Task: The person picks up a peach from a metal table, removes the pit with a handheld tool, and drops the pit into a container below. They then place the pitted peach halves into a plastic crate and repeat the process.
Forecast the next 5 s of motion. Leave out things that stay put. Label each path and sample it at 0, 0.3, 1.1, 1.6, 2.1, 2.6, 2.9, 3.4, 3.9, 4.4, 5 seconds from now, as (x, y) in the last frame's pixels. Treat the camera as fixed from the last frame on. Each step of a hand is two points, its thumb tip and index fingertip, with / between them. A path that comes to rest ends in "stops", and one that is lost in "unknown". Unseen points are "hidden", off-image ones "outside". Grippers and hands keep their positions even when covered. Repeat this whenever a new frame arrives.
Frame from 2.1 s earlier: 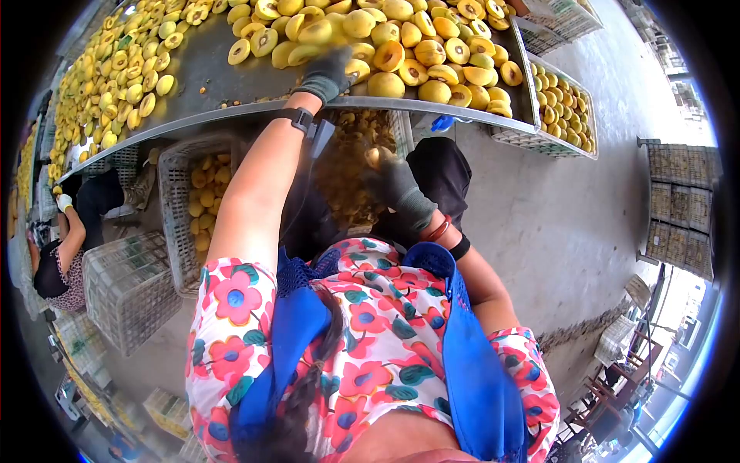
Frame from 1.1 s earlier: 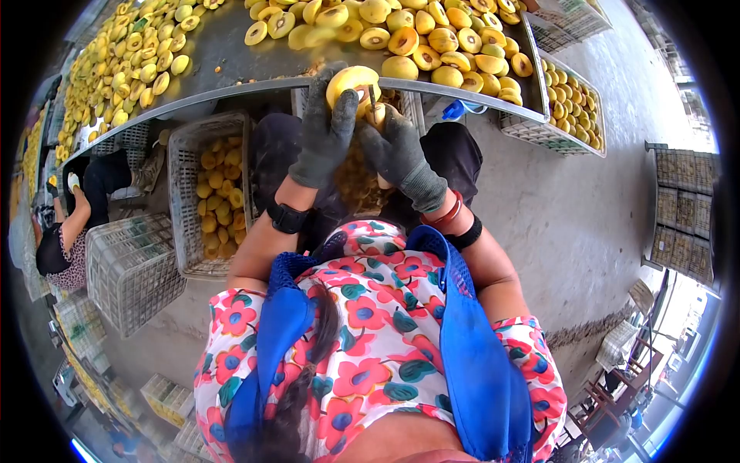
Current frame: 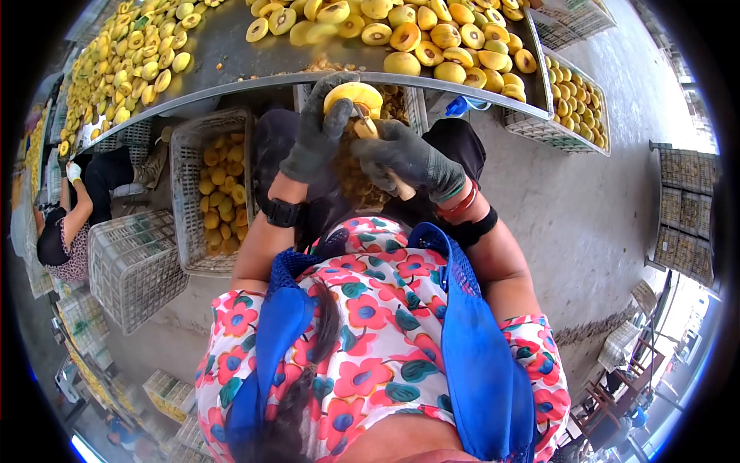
wooden-handled pitting tool: (375, 141) (373, 145) (383, 143) (392, 150) (382, 145) (391, 110) (390, 116) (383, 127) (392, 128) (387, 125) (381, 126)
yellow peach half: (354, 101) (351, 104) (251, 111) hidden hidden hidden hidden hidden hidden hidden hidden
yellow peach half: (321, 32) (321, 32) (321, 32) (321, 32) (321, 29) (343, 63) (351, 86) (348, 100) (350, 110) (351, 111) (329, 100)
left hand: (348, 102)/(351, 82) (348, 110)/(350, 85) (234, 110)/(248, 99) (184, 157)/(174, 152) (331, 38)/(319, 25) (333, 71)/(334, 55) (341, 90)/(345, 72) (340, 91)/(354, 83) (352, 99)/(357, 96) (351, 103)/(356, 101) (314, 91)/(334, 88)
right hand: (354, 145)/(362, 159) (353, 153)/(363, 167) (367, 152)/(371, 157) (378, 153)/(386, 159) (371, 156)/(372, 157) (372, 122)/(386, 107) (372, 129)/(387, 111) (378, 142)/(391, 120) (390, 142)/(392, 136) (388, 135)/(393, 133) (375, 142)/(383, 128)

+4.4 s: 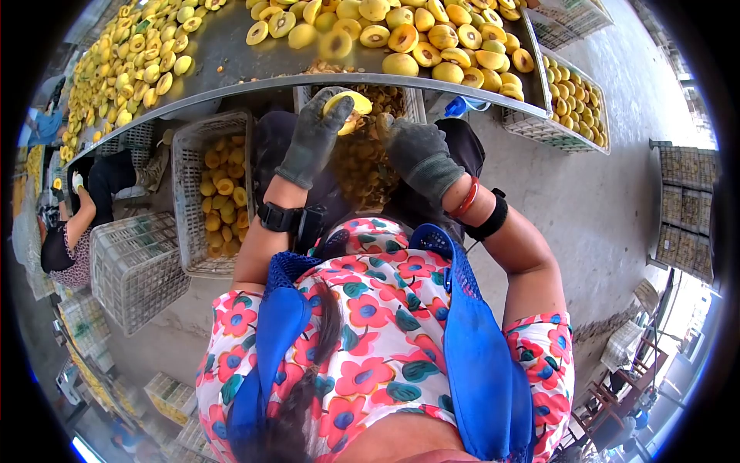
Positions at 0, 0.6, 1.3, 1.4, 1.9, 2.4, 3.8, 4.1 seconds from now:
wooden-handled pitting tool: (385, 125) (379, 125) (367, 126) (366, 126) (363, 125) (360, 126) (358, 155) (369, 160)
yellow peach half: (348, 110) (327, 100) (339, 102) (338, 101) (334, 98) (331, 100) (277, 102) (200, 170)
left hand: (349, 103)/(354, 102) (313, 92)/(333, 89) (325, 92)/(344, 85) (325, 90)/(343, 84) (338, 100)/(334, 82) (339, 103)/(335, 81) (253, 97)/(286, 88) (186, 168)/(189, 167)
right hand: (386, 134)/(391, 132) (374, 141)/(381, 127) (354, 140)/(353, 127) (350, 140)/(346, 129) (346, 139)/(339, 129) (347, 142)/(343, 126) (347, 166)/(345, 169) (357, 170)/(361, 173)

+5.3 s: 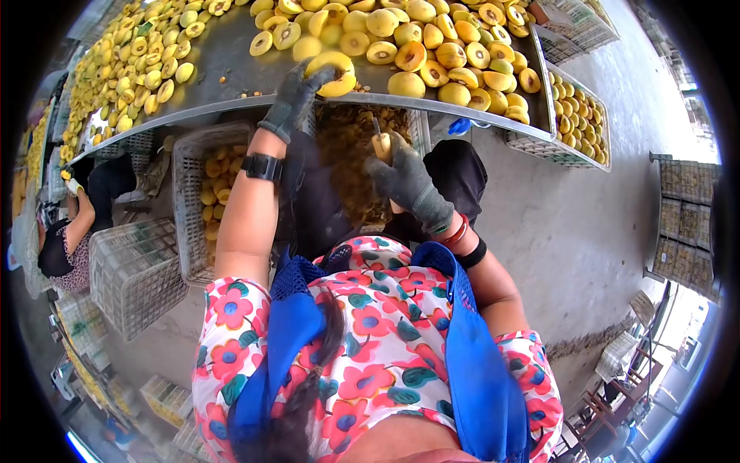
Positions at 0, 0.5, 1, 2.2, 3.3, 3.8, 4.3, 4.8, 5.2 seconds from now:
wooden-handled pitting tool: (382, 146) (387, 141) (380, 144) (370, 152) (374, 173) (371, 176) (379, 191) (375, 162) (373, 166)
yellow peach half: (332, 74) (355, 117) (361, 124) (355, 127) (352, 133) (356, 138) (362, 148) (300, 120) (232, 148)
left hand: (332, 69)/(336, 66) (360, 115)/(357, 96) (357, 127)/(345, 97) (354, 132)/(347, 97) (346, 133)/(351, 105) (350, 142)/(355, 106) (357, 148)/(377, 123) (262, 111)/(294, 93) (221, 148)/(220, 133)
right hand: (367, 162)/(377, 151) (370, 155)/(385, 140) (368, 158)/(363, 143) (355, 170)/(354, 161) (358, 182)/(359, 182) (355, 197)/(359, 196) (369, 199)/(374, 210) (366, 166)/(364, 172) (359, 175)/(362, 177)

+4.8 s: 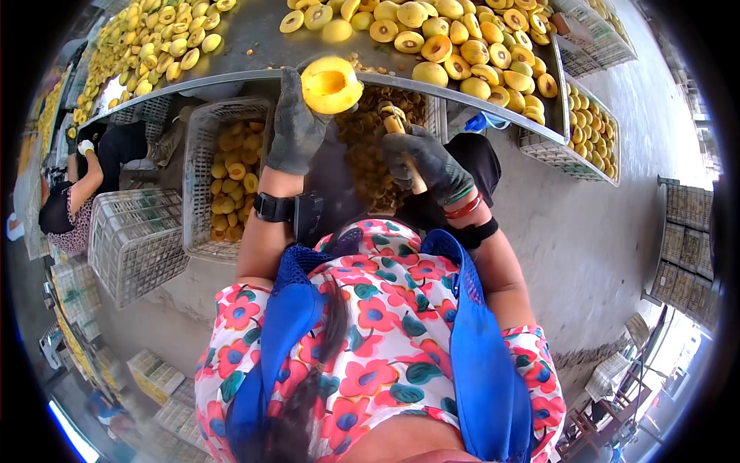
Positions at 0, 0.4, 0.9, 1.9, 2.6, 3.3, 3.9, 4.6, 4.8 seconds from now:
wooden-handled pitting tool: (399, 137) (394, 144) (397, 149) (400, 114) (396, 121) (389, 135) (390, 159) (352, 134) (362, 152)
yellow peach half: (331, 86) (255, 112) hidden hidden hidden hidden hidden hidden hidden
yellow peach half: (336, 31) (336, 31) (336, 31) (355, 61) (385, 93) (378, 106) (380, 106) (350, 98) (303, 98)
left hand: (295, 73)/(327, 61) (244, 111)/(244, 98) (247, 86)/(235, 76) (336, 54)/(352, 46) (382, 88)/(386, 76) (376, 99)/(377, 84) (373, 101)/(378, 85) (323, 90)/(340, 79) (280, 91)/(293, 85)
right hand: (389, 139)/(387, 145) (380, 151)/(382, 153) (384, 152)/(385, 154) (385, 127)/(396, 112) (383, 136)/(389, 121) (376, 147)/(378, 145) (379, 169)/(382, 175) (348, 148)/(356, 132) (363, 165)/(367, 150)

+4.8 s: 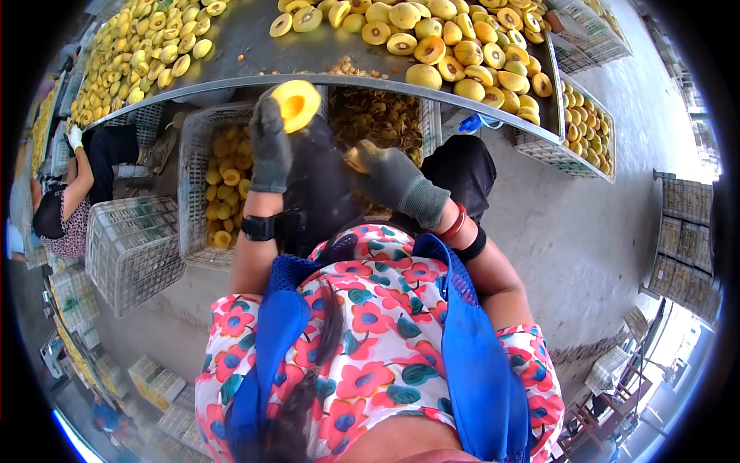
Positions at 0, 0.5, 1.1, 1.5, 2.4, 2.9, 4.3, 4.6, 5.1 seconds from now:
wooden-handled pitting tool: (355, 159) (400, 153) (410, 150) (421, 118) (405, 131) (398, 137) (391, 163) (394, 160) (397, 161)
yellow peach half: (401, 44) (401, 44) (403, 48) (399, 61) (396, 103) (394, 109) (387, 106) (326, 96) hidden
left hand: (270, 100)/(283, 92) (221, 106)/(208, 96) (402, 56)/(393, 40) (394, 58)/(389, 48) (391, 103)/(387, 81) (392, 110)/(388, 85) (376, 111)/(379, 88) (313, 104)/(307, 83) (197, 166)/(189, 165)
right hand: (356, 172)/(359, 156) (396, 166)/(403, 154) (404, 159)/(411, 149) (410, 125)/(424, 112) (389, 147)/(389, 133) (385, 148)/(382, 145) (380, 179)/(382, 175) (380, 171)/(382, 168) (386, 170)/(389, 170)

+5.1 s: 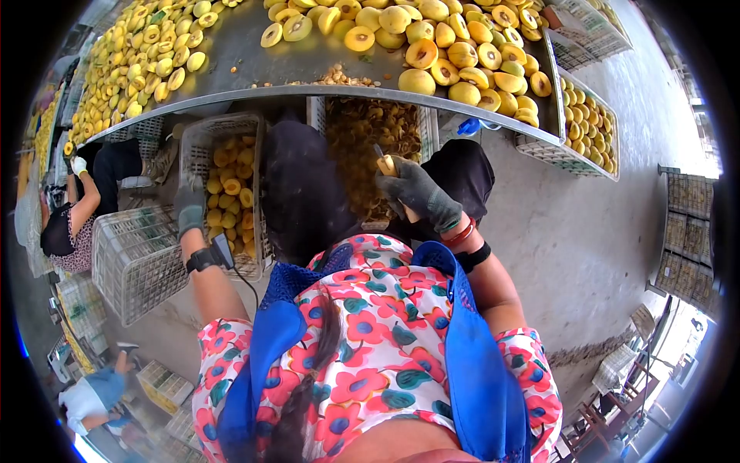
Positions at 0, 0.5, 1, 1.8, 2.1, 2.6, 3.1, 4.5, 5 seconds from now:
wooden-handled pitting tool: (390, 172) (392, 166) (403, 136) (392, 146) (389, 147) (389, 165) (393, 182) (390, 177) (399, 165)
yellow peach half: (360, 38) (360, 39) (372, 62) (377, 121) (376, 122) (377, 131) (376, 142) hidden hidden
left hand: (196, 178)/(189, 177) (365, 39)/(345, 20) (374, 73)/(364, 47) (377, 129)/(369, 96) (379, 130)/(366, 96) (379, 132)/(376, 102) (378, 144)/(385, 118) (193, 196)/(179, 198) (395, 57)/(409, 33)
right hand: (378, 182)/(382, 181) (384, 181)/(383, 175) (393, 145)/(403, 131) (375, 162)/(387, 143) (370, 162)/(384, 144) (377, 180)/(376, 180) (381, 192)/(387, 197) (380, 189)/(382, 185) (389, 181)/(389, 176)

